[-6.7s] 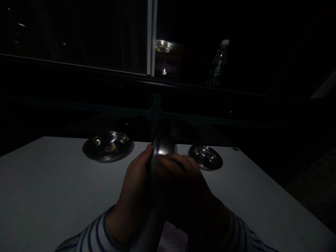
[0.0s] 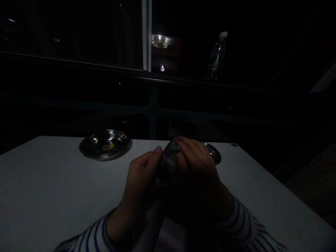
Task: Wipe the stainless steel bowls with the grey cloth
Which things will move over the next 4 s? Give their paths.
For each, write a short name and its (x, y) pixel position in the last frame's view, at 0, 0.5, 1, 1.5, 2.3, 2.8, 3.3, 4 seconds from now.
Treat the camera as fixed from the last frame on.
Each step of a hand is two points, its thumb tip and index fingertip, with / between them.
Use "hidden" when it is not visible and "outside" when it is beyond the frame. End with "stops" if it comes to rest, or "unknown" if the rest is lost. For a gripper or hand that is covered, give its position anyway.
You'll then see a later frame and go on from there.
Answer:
stainless steel bowl: (169, 162) (167, 152) (167, 157) (167, 162) (166, 161) (165, 158) (165, 151) (163, 156)
left hand: (162, 149)/(162, 166) (156, 145)/(160, 159) unknown
right hand: (178, 155)/(173, 143) (163, 173)/(156, 158) (175, 159)/(170, 147) (179, 154)/(175, 143) (178, 153)/(175, 143) (175, 159)/(170, 146) (161, 173)/(157, 157) (169, 166)/(165, 152)

